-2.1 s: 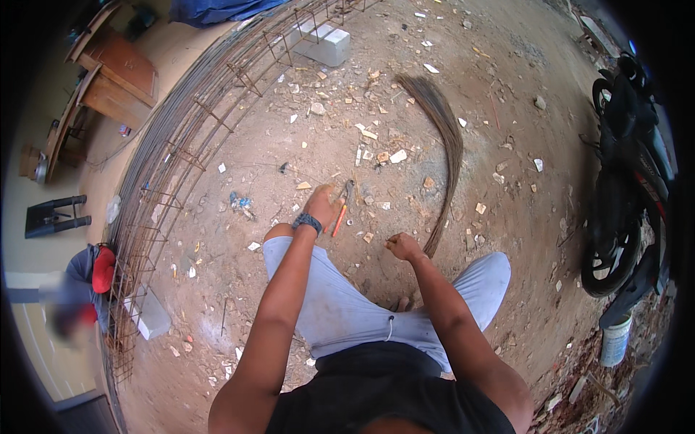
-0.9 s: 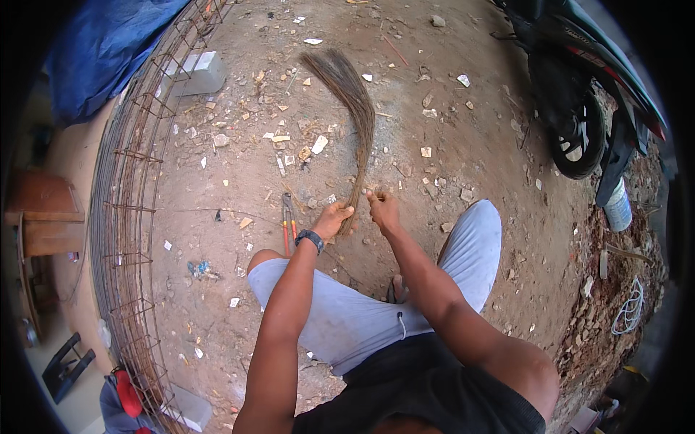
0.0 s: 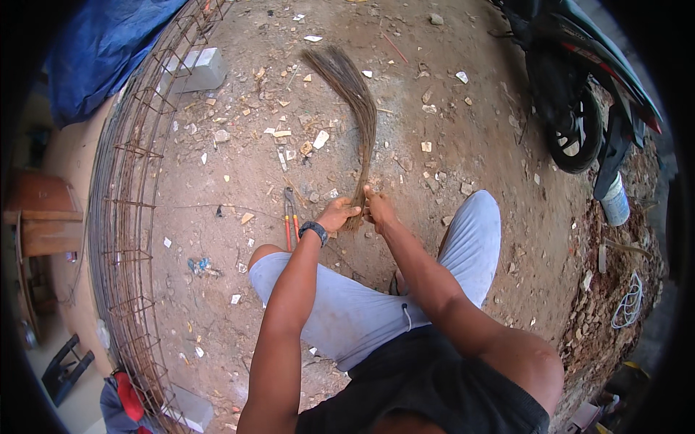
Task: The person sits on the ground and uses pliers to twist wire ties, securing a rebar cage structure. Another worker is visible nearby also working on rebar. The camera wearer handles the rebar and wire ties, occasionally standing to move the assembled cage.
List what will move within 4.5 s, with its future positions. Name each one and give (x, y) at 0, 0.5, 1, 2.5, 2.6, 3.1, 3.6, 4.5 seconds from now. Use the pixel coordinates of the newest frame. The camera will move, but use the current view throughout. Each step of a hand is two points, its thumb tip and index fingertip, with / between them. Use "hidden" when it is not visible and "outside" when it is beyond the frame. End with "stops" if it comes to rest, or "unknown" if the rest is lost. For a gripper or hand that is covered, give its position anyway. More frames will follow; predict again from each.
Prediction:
bundle of tie wire: (367, 126) (372, 126) (379, 126) (375, 124) (375, 125) (375, 119) (369, 126) (373, 109)
thin strand of tie wire: hidden hidden hidden (400, 223) (401, 224) (436, 261) (540, 257) (352, 201)
left hand: (360, 207)/(357, 203) (385, 210)/(377, 199) (393, 205)/(387, 198) (396, 210)/(390, 202) (394, 210)/(389, 202) (386, 194)/(388, 203) (382, 211)/(363, 198) (350, 220)/(345, 226)
right hand: (367, 186)/(366, 198) (387, 226)/(383, 232) (397, 227)/(397, 229) (400, 223)/(399, 228) (403, 222)/(401, 228) (474, 299)/(470, 307) (646, 297)/(641, 305) (412, 140)/(358, 154)

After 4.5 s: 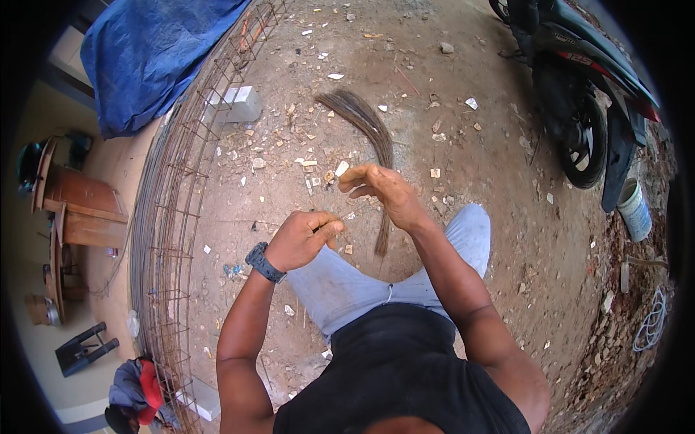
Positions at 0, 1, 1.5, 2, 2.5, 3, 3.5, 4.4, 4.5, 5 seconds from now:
thin strand of tie wire: (339, 212) (347, 243) (345, 249) (345, 250) (333, 250) (333, 252) (334, 244) (336, 236) (333, 240) (349, 252)
left hand: (339, 226)/(338, 232) (339, 239)/(345, 251) (340, 246)/(345, 255) (340, 249)/(345, 259) (330, 253)/(337, 266) (327, 255)/(336, 267) (327, 253)/(334, 259) (323, 249)/(331, 244) (324, 250)/(331, 246) (339, 266)/(339, 261)
right hand: (373, 168)/(344, 180) (352, 244)/(332, 191) (354, 256)/(323, 210) (355, 258)/(328, 219) (357, 253)/(341, 246) (353, 255)/(341, 250) (347, 242)/(339, 235) (349, 236)/(345, 231) (348, 237)/(345, 232) (360, 253)/(363, 244)

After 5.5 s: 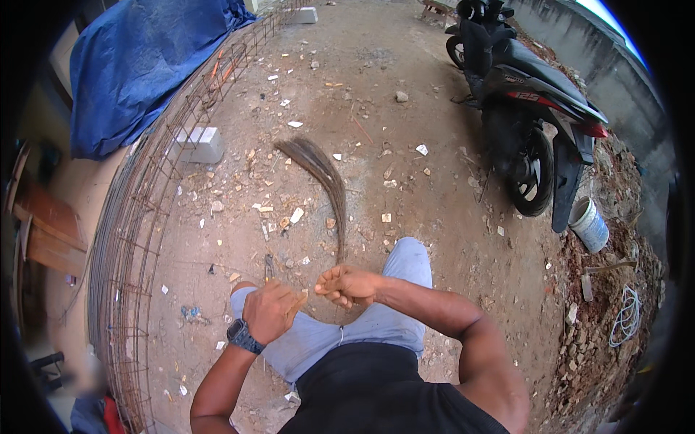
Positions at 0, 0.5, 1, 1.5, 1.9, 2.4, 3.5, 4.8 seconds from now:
thin strand of tie wire: (311, 290) (310, 285) (301, 278) (279, 274) (277, 276) (265, 290) (281, 309) (250, 316)
left hand: (303, 302)/(298, 299) (302, 293)/(299, 290) (282, 286)/(285, 280) (265, 282)/(265, 278) (266, 286)/(265, 281) (255, 302)/(251, 299) (272, 315)/(268, 312) (226, 365)/(221, 367)
right hand: (316, 287)/(324, 295) (323, 290)/(319, 280) (312, 287)/(308, 266) (290, 274)/(295, 279) (285, 268)/(296, 281) (276, 285)/(281, 281) (292, 306)/(290, 298) (287, 269)/(286, 267)

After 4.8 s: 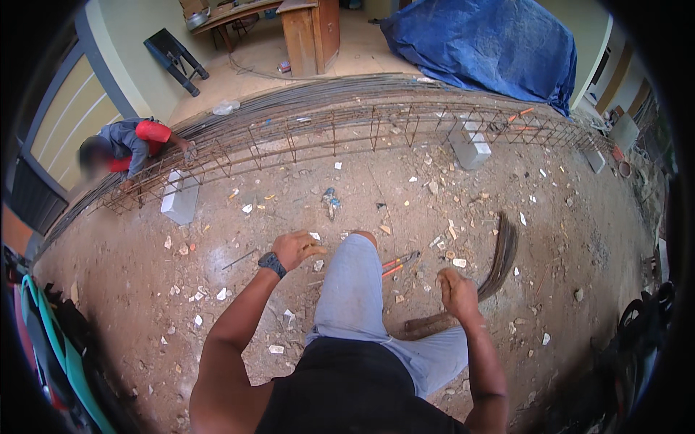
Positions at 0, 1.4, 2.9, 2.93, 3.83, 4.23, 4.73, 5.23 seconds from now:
thin strand of tie wire: (386, 261) (399, 280) (386, 292) (391, 292) (407, 281) (404, 302) (405, 291) (403, 289)
left hand: (322, 252)/(314, 247) (362, 266)/(356, 251) (353, 287)/(355, 279) (360, 285)/(358, 280) (405, 275)/(397, 265) (408, 280)/(402, 274) (406, 275)/(398, 273) (397, 271)/(385, 274)
right hand: (443, 279)/(443, 277) (434, 300)/(431, 298) (420, 307)/(416, 301) (420, 306)/(417, 300) (414, 297)/(412, 288) (405, 316)/(405, 315) (405, 304)/(405, 301) (404, 304)/(405, 308)

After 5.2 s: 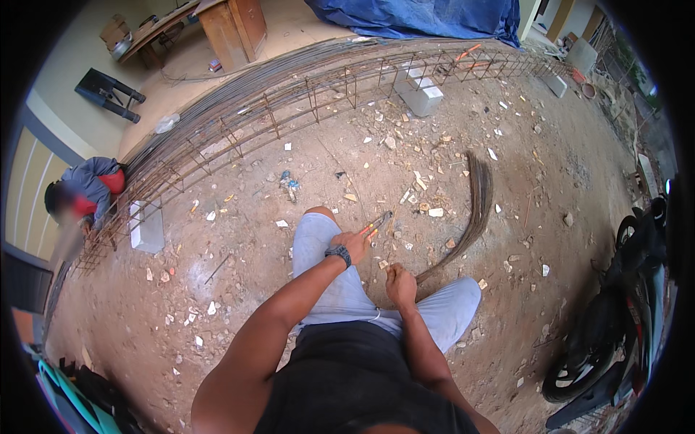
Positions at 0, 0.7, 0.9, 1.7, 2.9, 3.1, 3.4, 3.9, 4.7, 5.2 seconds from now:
thin strand of tie wire: (382, 255) (397, 249) (381, 275) (411, 274) (422, 271) (436, 261) (412, 284) (433, 281) (418, 264) (426, 249)
left hand: (371, 239)/(360, 245) (379, 232)/(371, 237) (380, 233)/(371, 237) (397, 233)/(387, 239) (401, 201)/(398, 200) (396, 198)/(395, 196) (402, 197)/(401, 194) (400, 195)/(399, 191) (391, 153)/(389, 149) (374, 133)/(373, 132)
right hand: (388, 270)/(390, 274) (407, 267)/(404, 278) (388, 306)/(386, 313) (429, 305)/(429, 307) (436, 329)/(434, 330) (478, 320)/(468, 325) (434, 356)/(432, 359) (479, 352)/(475, 351) (446, 368)/(441, 368) (472, 347)/(471, 345)

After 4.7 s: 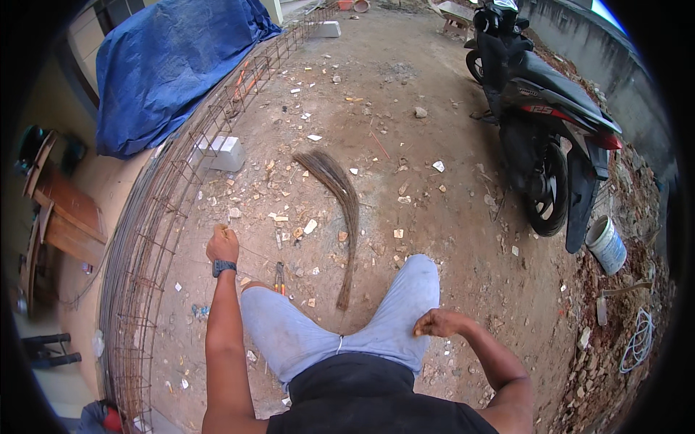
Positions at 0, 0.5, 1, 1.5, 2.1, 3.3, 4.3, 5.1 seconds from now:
thin strand of tie wire: (315, 289) (309, 273) (278, 270) (306, 256) (333, 260) (333, 249) (263, 298) (270, 311)
left hand: (225, 233)/(222, 231) (201, 233)/(201, 231) (222, 222)/(222, 219) (235, 235)/(240, 233) (257, 239)/(261, 238) (224, 244)/(228, 243) (162, 254)/(171, 261) (183, 290)/(189, 299)
right hand: (424, 326)/(421, 329) (426, 291)/(425, 291) (338, 306)/(338, 293) (374, 273)/(372, 278) (404, 278)/(404, 276) (436, 256)/(436, 255) (379, 315)/(385, 316) (398, 298)/(403, 302)

